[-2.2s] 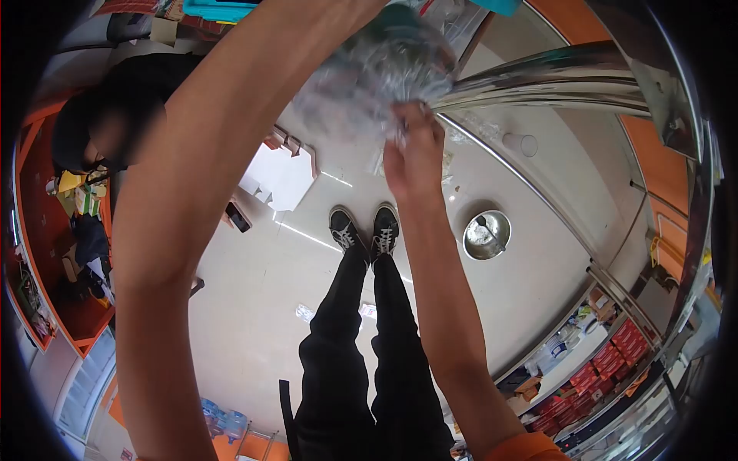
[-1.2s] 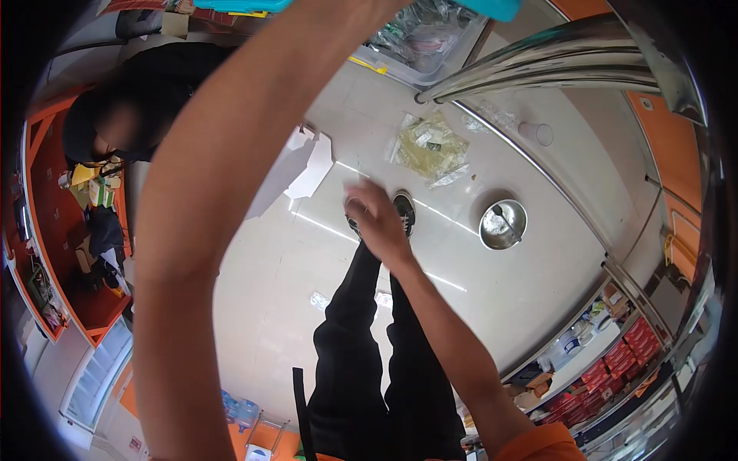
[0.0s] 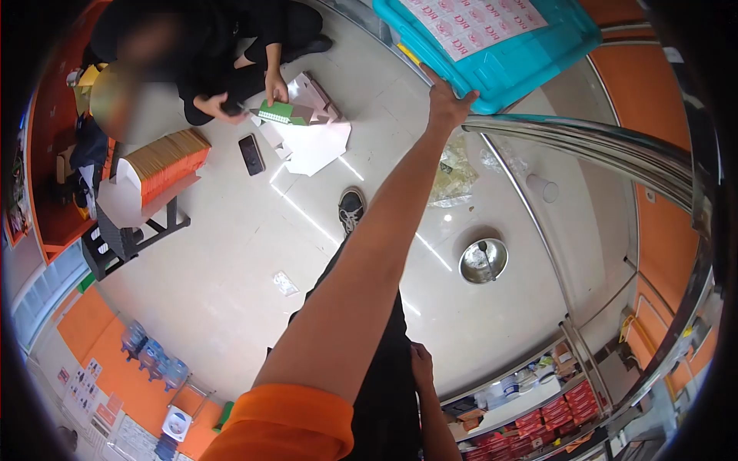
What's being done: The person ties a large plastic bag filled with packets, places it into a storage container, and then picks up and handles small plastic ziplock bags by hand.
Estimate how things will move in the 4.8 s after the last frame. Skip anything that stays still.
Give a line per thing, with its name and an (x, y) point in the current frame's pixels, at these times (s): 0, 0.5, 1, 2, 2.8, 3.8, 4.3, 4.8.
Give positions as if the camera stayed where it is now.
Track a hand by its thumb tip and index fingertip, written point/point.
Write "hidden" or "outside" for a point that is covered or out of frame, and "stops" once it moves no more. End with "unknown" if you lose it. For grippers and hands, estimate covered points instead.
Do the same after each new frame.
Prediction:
teal container lid with pink patterned label: (490, 40) (471, 20) stops
bunch of small clear ziplock bags: (295, 299) (295, 299) (295, 299) (295, 299) (324, 310) (320, 316) (319, 326) (322, 331)
left hand: (480, 91)/(416, 62) (458, 128)/(417, 109) (337, 327)/(342, 326) (341, 363)/(340, 364) (318, 312)/(310, 315) (323, 311)/(314, 312) (330, 318)/(325, 316) (339, 324)/(329, 319)
right hand: (412, 345)/(409, 343) (420, 344)/(417, 343) (438, 330)/(436, 332) (391, 296)/(395, 289) (327, 308)/(327, 298) (326, 313)/(324, 306) (331, 316)/(327, 309) (338, 320)/(335, 312)

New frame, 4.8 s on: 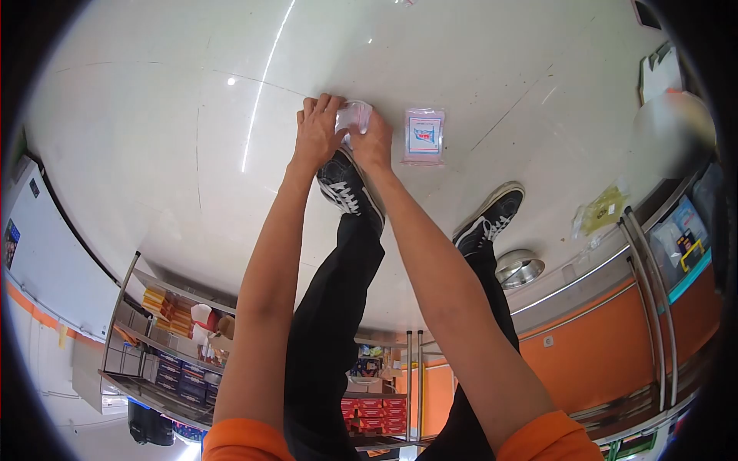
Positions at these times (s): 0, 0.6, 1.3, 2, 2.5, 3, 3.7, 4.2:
bunch of small clear ziplock bags: (353, 119) (417, 137) (597, 266) (655, 428) (653, 426) (647, 438) hidden (646, 438)
left hand: (342, 132)/(343, 103) (421, 148)/(417, 123) (609, 336)/(609, 292) unknown
right hand: (348, 125)/(361, 106) (426, 134)/(426, 114) (644, 316)/(652, 271) unknown

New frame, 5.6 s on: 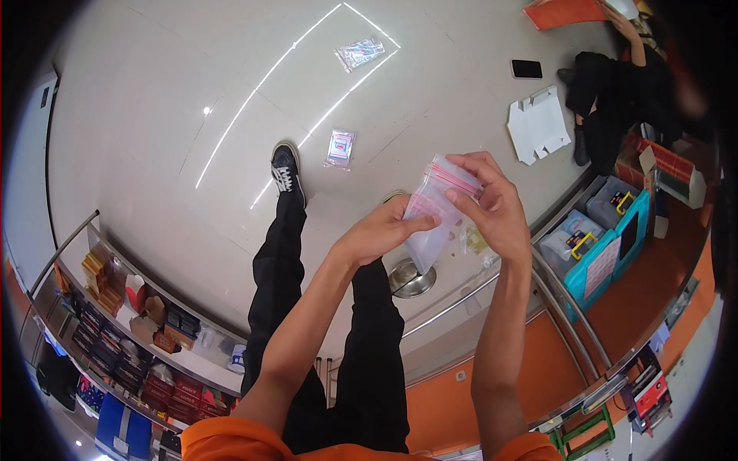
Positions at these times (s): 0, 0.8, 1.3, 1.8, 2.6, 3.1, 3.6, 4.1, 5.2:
bunch of small clear ziplock bags: (439, 211) (416, 218) (410, 216) (409, 202) (423, 204) (503, 353) outside outside outside
left hand: (438, 219)/(447, 218) (426, 211)/(416, 202) (384, 155)/(391, 189) (398, 158)/(392, 165) (420, 184)/(414, 173) (506, 333)/(496, 321) outside outside outside
right hand: (447, 197)/(449, 158) (426, 212)/(427, 200) (423, 199)/(422, 187) (415, 197)/(417, 181) (435, 195)/(439, 176) (519, 344)/(542, 309) outside outside outside

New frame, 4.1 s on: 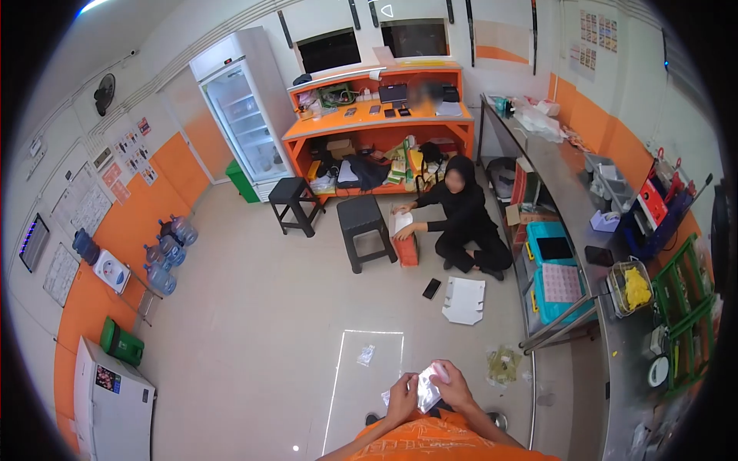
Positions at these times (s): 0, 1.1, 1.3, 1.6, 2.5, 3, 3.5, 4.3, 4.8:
bunch of small clear ziplock bags: (428, 388) (428, 381) (436, 373) (435, 368) (431, 372) (424, 390) (417, 408) (419, 408) (425, 357)
pink ziplock bag pack with printed label: (386, 396) (386, 396) (386, 396) (386, 396) (386, 396) (386, 396) (389, 391) (395, 381) (407, 354)
left hand: (415, 376)/(416, 377) (423, 379)/(426, 376) (429, 374)/(433, 369) (426, 363)/(429, 359) (422, 373)/(423, 370) (418, 390)/(417, 383) (400, 395)/(379, 393) (393, 377)/(392, 380) (401, 348)/(417, 350)
right hand: (430, 379)/(435, 363) (426, 376)/(427, 362) (435, 369)/(436, 353) (442, 367)/(440, 357) (448, 367)/(440, 356) (425, 390)/(425, 388) (417, 406)/(419, 408) (420, 405)/(421, 409) (439, 363)/(434, 352)

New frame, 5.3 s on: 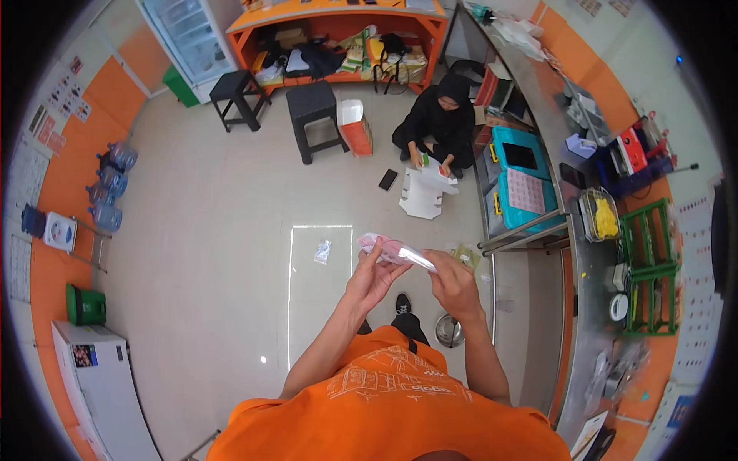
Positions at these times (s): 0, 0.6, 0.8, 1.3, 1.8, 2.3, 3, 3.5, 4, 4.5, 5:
bunch of small clear ziplock bags: (415, 257) (419, 282) (411, 289) (431, 290) (422, 283) (414, 272) (404, 255) (396, 258) (409, 260) (413, 255) (416, 266)
pink ziplock bag pack with printed label: (379, 245) (382, 264) (380, 269) (384, 273) (378, 260) (374, 253) (370, 241) (364, 240) (369, 235) (372, 231) (374, 250)
left hand: (379, 240)/(388, 241) (386, 258)/(394, 256) (388, 261)/(391, 259) (384, 266)/(388, 260) (373, 248)/(386, 249) (373, 240)/(381, 245) (383, 238)/(375, 234) (379, 238)/(364, 228) (390, 253)/(358, 225) (387, 253)/(355, 218) (374, 263)/(358, 241)
right hand: (434, 267)/(431, 252) (436, 296)/(435, 284) (433, 305)/(430, 293) (443, 302)/(445, 288) (437, 295)/(436, 282) (429, 281)/(426, 272) (422, 273)/(419, 257) (413, 277)/(409, 268) (419, 271)/(416, 257) (416, 260)/(417, 247) (409, 273)/(412, 260)

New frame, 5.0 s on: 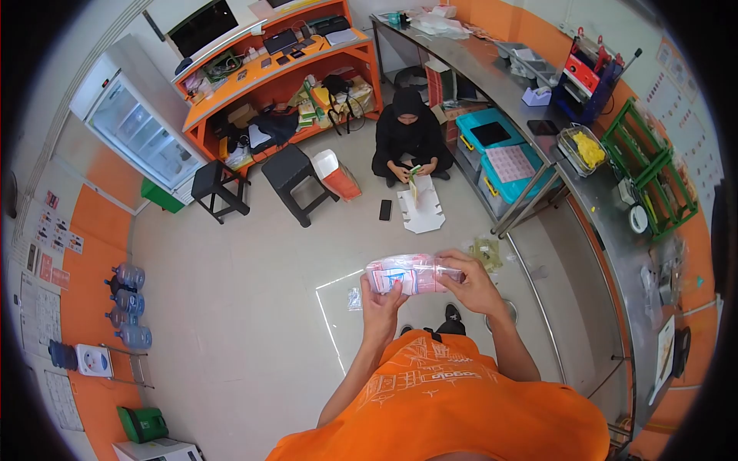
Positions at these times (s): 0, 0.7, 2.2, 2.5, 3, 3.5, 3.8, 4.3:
bunch of small clear ziplock bags: (442, 272) (426, 286) (399, 298) (394, 294) (395, 291) (395, 270) (364, 305) (385, 335)
pink ziplock bag pack with printed label: (400, 274) (391, 287) (376, 287) (372, 286) (375, 286) (380, 267) (353, 304) (382, 337)
left hand: (405, 285)/(383, 273) (409, 299)/(370, 280) (391, 292)/(405, 282) (382, 288)/(399, 280) (387, 285)/(402, 279) (391, 264)/(396, 261) (365, 299)/(365, 299) (388, 330)/(390, 333)
right hand: (438, 280)/(436, 268) (431, 293)/(429, 282) (402, 303)/(398, 287) (398, 309)/(393, 293) (399, 308)/(393, 293) (410, 277)/(406, 263) (409, 277)/(407, 274) (369, 287)/(362, 282)

